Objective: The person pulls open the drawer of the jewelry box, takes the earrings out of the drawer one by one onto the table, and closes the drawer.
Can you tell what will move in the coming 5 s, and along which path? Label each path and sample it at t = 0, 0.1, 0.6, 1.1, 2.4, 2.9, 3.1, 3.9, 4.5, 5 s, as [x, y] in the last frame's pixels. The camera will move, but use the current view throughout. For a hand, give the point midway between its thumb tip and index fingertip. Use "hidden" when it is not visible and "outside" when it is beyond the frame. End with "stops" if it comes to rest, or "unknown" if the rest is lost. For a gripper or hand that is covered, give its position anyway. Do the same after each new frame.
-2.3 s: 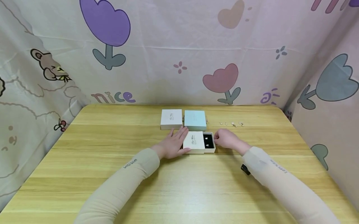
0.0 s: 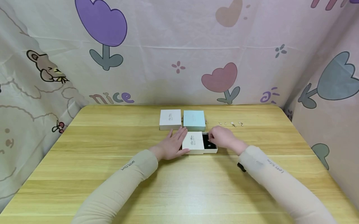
small silver star earring: [210, 139] [210, 136] [225, 124] [221, 126] hidden hidden hidden hidden [221, 128] [221, 128]
small silver star earring: [209, 146] [209, 146] [209, 146] [209, 146] [209, 146] [210, 145] [210, 145] [210, 145] [221, 125] [226, 127]
right hand: [208, 141] [208, 137] [223, 124] [223, 128] [206, 143] [208, 147] [209, 147] [210, 145] [219, 125] [226, 126]

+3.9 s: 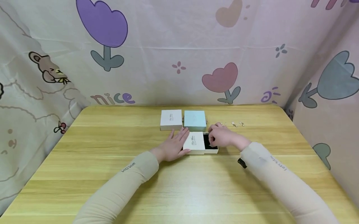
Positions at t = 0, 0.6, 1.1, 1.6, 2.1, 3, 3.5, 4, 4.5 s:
small silver star earring: [211, 145] [221, 125] [227, 127] [226, 127] [226, 128] hidden hidden [226, 129] [226, 129]
right hand: [211, 145] [220, 126] [227, 126] [227, 129] [227, 129] [213, 138] [210, 143] [207, 143] [204, 142]

